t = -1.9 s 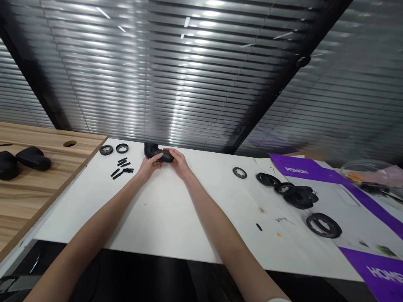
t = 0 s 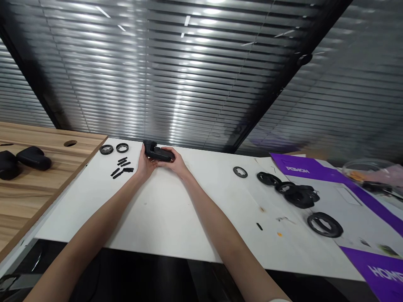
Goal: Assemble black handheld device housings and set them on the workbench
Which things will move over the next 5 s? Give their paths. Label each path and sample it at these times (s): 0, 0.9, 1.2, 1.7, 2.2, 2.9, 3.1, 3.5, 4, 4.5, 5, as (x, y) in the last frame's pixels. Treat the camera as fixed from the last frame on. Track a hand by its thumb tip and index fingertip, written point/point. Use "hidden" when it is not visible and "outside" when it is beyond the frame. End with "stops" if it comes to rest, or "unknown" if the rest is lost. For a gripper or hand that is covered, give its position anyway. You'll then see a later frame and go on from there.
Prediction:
left hand: (143, 142)/(155, 148) (148, 142)/(158, 146) (149, 142)/(159, 146) (152, 142)/(160, 146) (152, 144)/(161, 146) (142, 143)/(154, 149) (140, 145)/(153, 148) (135, 145)/(151, 146) (138, 143)/(153, 146) stops

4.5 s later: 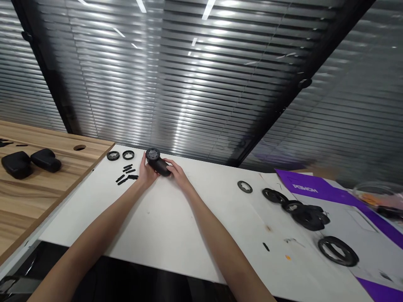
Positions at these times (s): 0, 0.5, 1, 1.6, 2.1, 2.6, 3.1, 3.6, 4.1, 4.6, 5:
left hand: (144, 151)/(158, 156) (145, 151)/(157, 156) (145, 152)/(158, 155) (143, 152)/(158, 154) (146, 151)/(157, 158) (153, 156)/(157, 159) stops
right hand: (166, 166)/(161, 161) (167, 168)/(161, 161) (167, 168)/(161, 161) (158, 173)/(160, 160) (162, 170)/(163, 158) (165, 171)/(166, 158) (170, 170)/(170, 160) (163, 170)/(168, 160) stops

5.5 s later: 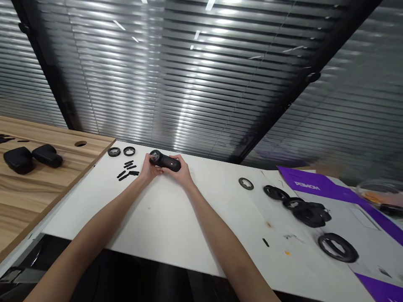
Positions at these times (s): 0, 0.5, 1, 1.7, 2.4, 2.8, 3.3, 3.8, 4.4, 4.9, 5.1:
left hand: (154, 154)/(155, 159) (154, 154)/(155, 159) (154, 153)/(155, 159) (158, 148)/(160, 157) (160, 149)/(160, 157) (160, 148)/(160, 157) (161, 149)/(161, 157) (161, 150)/(162, 157) (161, 152)/(162, 153) (163, 157)/(162, 154) (161, 166)/(162, 154)

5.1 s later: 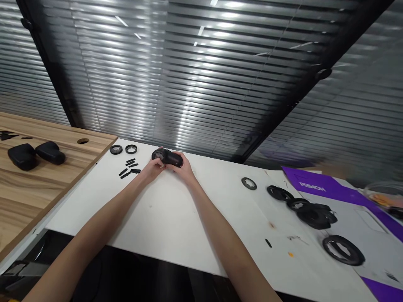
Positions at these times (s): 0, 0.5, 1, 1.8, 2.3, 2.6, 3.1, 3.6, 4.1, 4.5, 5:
left hand: (163, 164)/(164, 153) (161, 166)/(158, 162) (160, 164)/(159, 160) (161, 165)/(157, 161) (160, 163)/(158, 160) (161, 163)/(157, 160) (162, 162)/(160, 160) (164, 160)/(163, 160) (170, 154)/(168, 159) stops

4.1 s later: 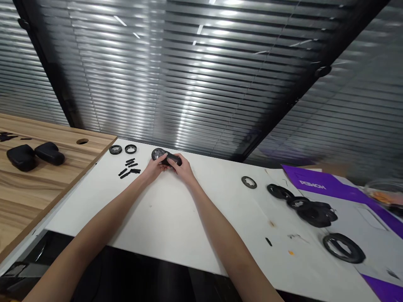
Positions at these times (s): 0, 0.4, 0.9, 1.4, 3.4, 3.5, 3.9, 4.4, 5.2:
black handheld device housing: (166, 158) (166, 158) (166, 158) (166, 157) (183, 170) stops
left hand: (170, 153)/(167, 159) (169, 154)/(167, 159) (170, 155)/(167, 159) (150, 144)/(164, 154) (189, 185)/(182, 162) (190, 189)/(185, 162) (184, 190)/(190, 162) (181, 188)/(187, 161) (181, 189)/(187, 163)
right hand: (168, 159)/(170, 160) (167, 159)/(169, 159) (168, 160)/(169, 157) (167, 158)/(170, 159) (197, 148)/(187, 158) (199, 149)/(189, 159) unknown

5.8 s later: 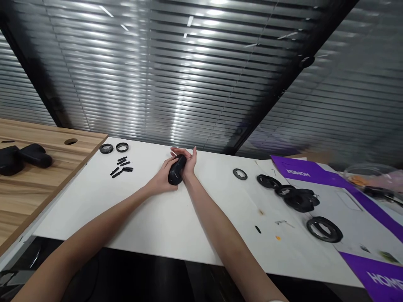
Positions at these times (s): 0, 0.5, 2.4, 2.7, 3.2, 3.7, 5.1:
black handheld device housing: (177, 169) (172, 166) (164, 162) (164, 160) (165, 161) (164, 162) (163, 165)
left hand: (176, 186)/(180, 158) (174, 180)/(175, 155) (162, 151)/(170, 156) (165, 156)/(164, 150) (176, 172)/(163, 144) (170, 173)/(165, 146) (160, 151)/(170, 157)
right hand: (195, 144)/(179, 153) (180, 144)/(177, 154) unknown

